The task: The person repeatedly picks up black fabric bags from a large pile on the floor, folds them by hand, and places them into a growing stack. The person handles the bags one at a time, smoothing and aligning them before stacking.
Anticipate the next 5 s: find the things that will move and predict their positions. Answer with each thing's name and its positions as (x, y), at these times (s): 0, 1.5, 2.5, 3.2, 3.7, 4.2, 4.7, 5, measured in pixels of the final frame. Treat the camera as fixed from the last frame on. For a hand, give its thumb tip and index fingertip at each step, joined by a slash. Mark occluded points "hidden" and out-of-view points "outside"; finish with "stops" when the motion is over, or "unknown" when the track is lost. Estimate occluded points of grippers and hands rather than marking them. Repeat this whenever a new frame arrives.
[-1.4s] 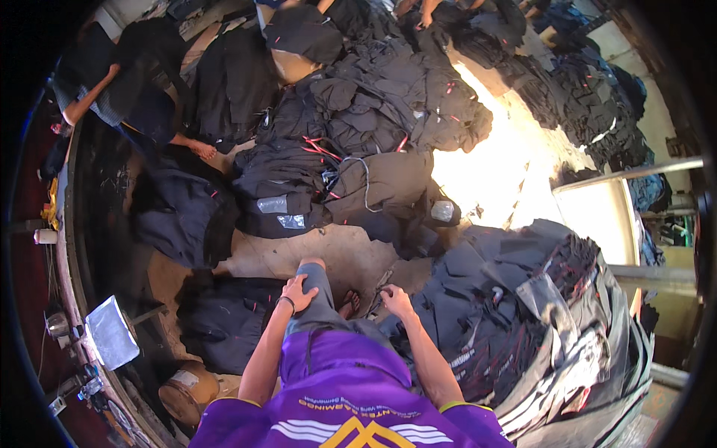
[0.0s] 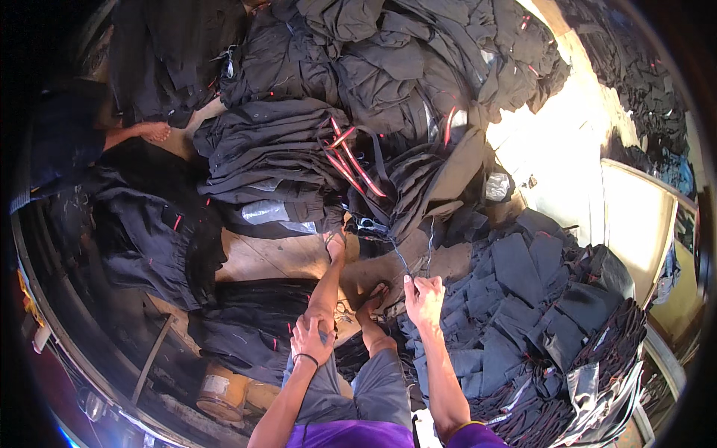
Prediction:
bundle of black trousers: (431, 185) outside outside (550, 432) (541, 447) (546, 444) stops
grey fabric tie strip: (399, 255) outside outside outside outside (556, 415) (584, 383) (592, 365)
left hand: (332, 334)/(318, 319) outside/(605, 440) outside/(639, 434) outside outside (564, 444)/(580, 437) (584, 434)/(601, 429) (594, 418)/(612, 411)
right hand: (407, 279)/(414, 291) outside outside outside (365, 426)/(362, 418) outside outside outside

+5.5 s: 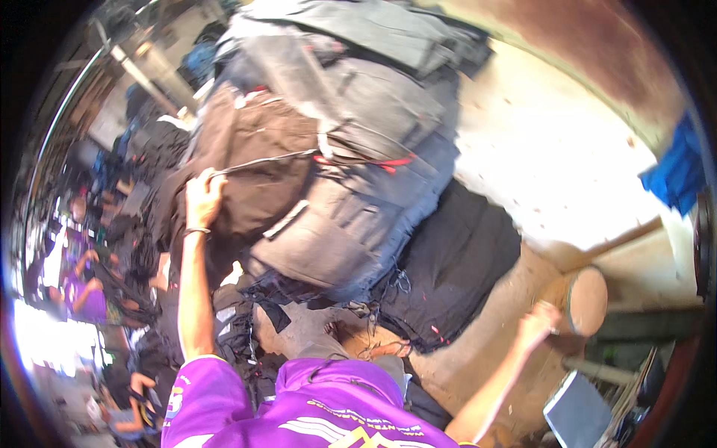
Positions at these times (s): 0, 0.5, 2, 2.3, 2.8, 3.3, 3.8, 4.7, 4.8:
grey fabric tie strip: (263, 161) (282, 174) (223, 202) (217, 201) (212, 206) (174, 254) (206, 247) stops
small thread snips: (553, 329) (256, 175) (298, 213) (427, 244) (571, 412) hidden hidden hidden hidden
left hand: (220, 177)/(213, 171) (228, 187)/(223, 202) (241, 208)/(242, 219) (260, 211)/(259, 216) (256, 208)/(253, 202) (149, 297)/(156, 299) (227, 304)/(227, 304) (212, 345)/(205, 336) (205, 353)/(196, 352)
right hand: (555, 308)/(546, 306) (256, 184)/(261, 185) (286, 208)/(293, 204) (429, 254)/(431, 250) (566, 410)/(572, 413) (544, 305)/(560, 308) (230, 149)/(248, 146) (229, 364)/(223, 351) (228, 338)/(213, 315)

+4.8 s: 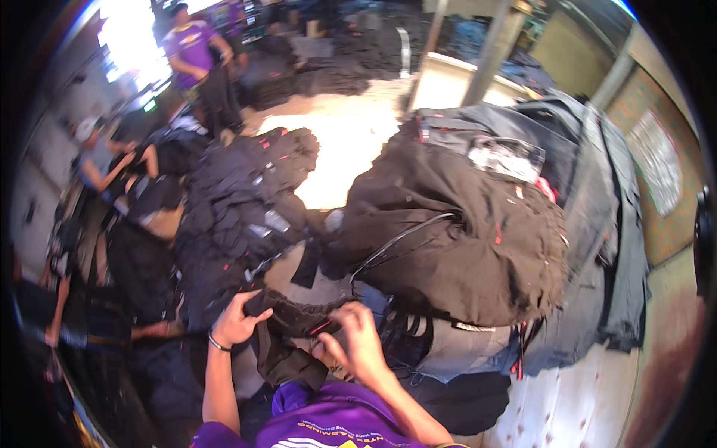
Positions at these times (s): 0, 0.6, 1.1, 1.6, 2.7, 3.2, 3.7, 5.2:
black trousers with red tag: (297, 325) (264, 347) (288, 368) (271, 349) (274, 359) (289, 338) outside (250, 436)
left hand: (273, 311)/(259, 291) (235, 358)/(228, 345) (265, 389)/(271, 384) (242, 369)/(241, 353) (239, 378)/(243, 373) (283, 371)/(280, 358) outside (314, 377)/(310, 374)
right hand: (322, 340)/(335, 309) (306, 343)/(307, 328) (300, 363)/(304, 353) (314, 353)/(303, 339) (313, 343)/(309, 339) (307, 358)/(301, 329) (358, 347)/(357, 335) (496, 274)/(517, 259)

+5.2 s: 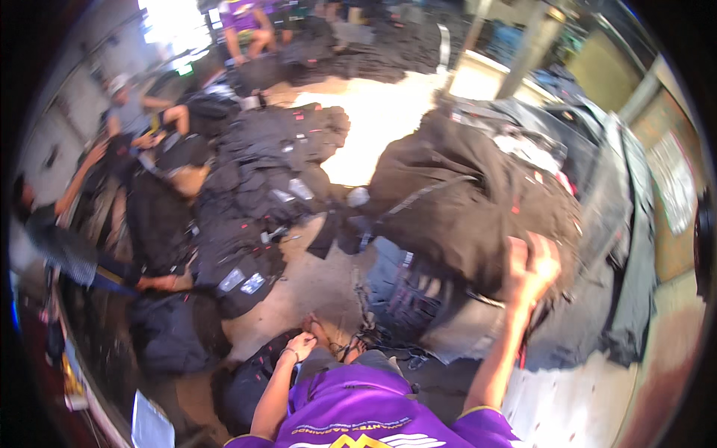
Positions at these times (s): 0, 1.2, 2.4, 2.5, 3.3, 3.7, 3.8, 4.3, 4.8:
black trousers with red tag: (504, 230) (485, 245) (230, 310) (240, 317) (295, 333) (294, 332) (302, 329) (246, 191) (285, 310)
left hand: (315, 341)/(311, 338) (389, 264)/(396, 247) (191, 310)/(198, 311) (208, 312)/(212, 317) (288, 357)/(271, 338) (267, 353)/(263, 345) (263, 341)/(257, 331) (180, 200)/(185, 187) (230, 309)/(235, 310)
right hand: (511, 246)/(532, 233) (550, 252)/(573, 238) (501, 222)/(518, 206) (501, 220)/(518, 205) (328, 328)/(319, 316) (337, 320)/(330, 310) (350, 308)/(344, 299) (310, 129)/(306, 126) (330, 281)/(334, 283)

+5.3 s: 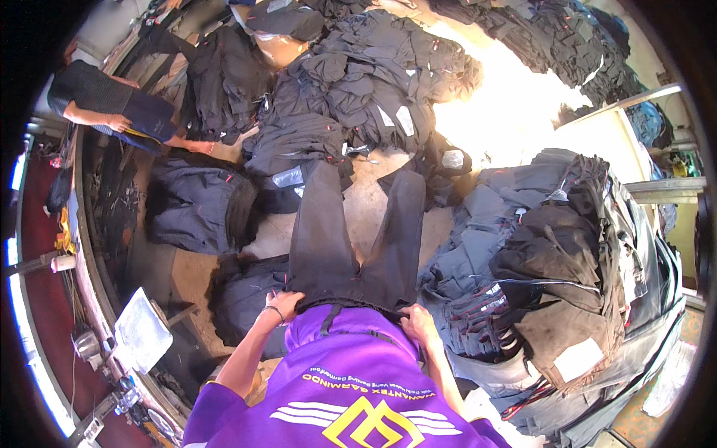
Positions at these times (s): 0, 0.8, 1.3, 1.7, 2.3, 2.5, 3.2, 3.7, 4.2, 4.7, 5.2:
black trousers with red tag: (353, 274) (398, 205) (348, 274) (374, 254) (397, 273) (392, 269) (409, 275) (371, 294) (400, 337) outside (442, 388)
left hand: (296, 310)/(302, 296) (316, 184)/(329, 171) (293, 286)/(294, 284) (333, 285)/(327, 281) (333, 276)/(334, 264) (321, 278)/(323, 265) (371, 326)/(364, 279) (388, 340)/(398, 331) (427, 346)/(436, 332) (449, 363)/(461, 346) (318, 295)/(318, 295)
right hand: (401, 319)/(399, 311) (502, 194)/(497, 188) (405, 288)/(403, 287) (432, 274)/(429, 263) (459, 287)/(461, 271) (466, 277)/(465, 265) (462, 291)/(463, 276) (398, 368)/(419, 328) (420, 383)/(427, 367) outside (434, 428)/(449, 426)

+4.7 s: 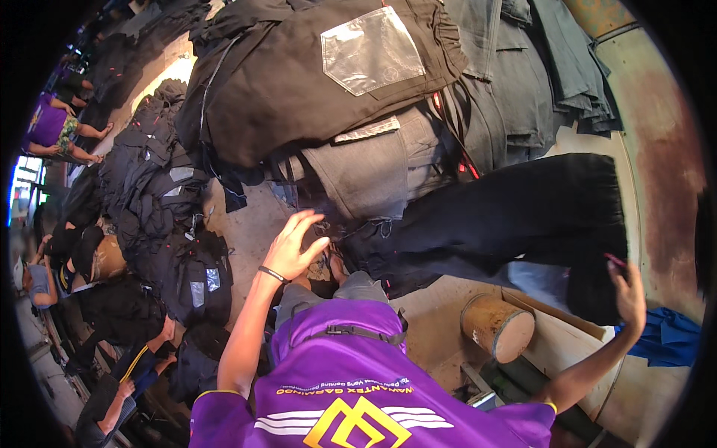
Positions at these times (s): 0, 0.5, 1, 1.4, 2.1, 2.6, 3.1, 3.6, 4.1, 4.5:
black trousers with red tag: (527, 224) (440, 227) (440, 227) (440, 227) hidden hidden hidden hidden hidden hidden
black trousers with silver pocket: (336, 84) (336, 84) (336, 84) (322, 78) (197, 151) (115, 239) (166, 291) (211, 270) (210, 277) (221, 275)
left hand: (326, 242)/(319, 218) (274, 318)/(277, 316) (279, 279)/(278, 279) (267, 323)/(270, 324) (249, 294)/(251, 296) (110, 382)/(74, 373) unknown
right hand: (613, 265)/(616, 257) (473, 263)/(483, 244) (309, 258)/(307, 243) (337, 26)/(333, 6) unknown

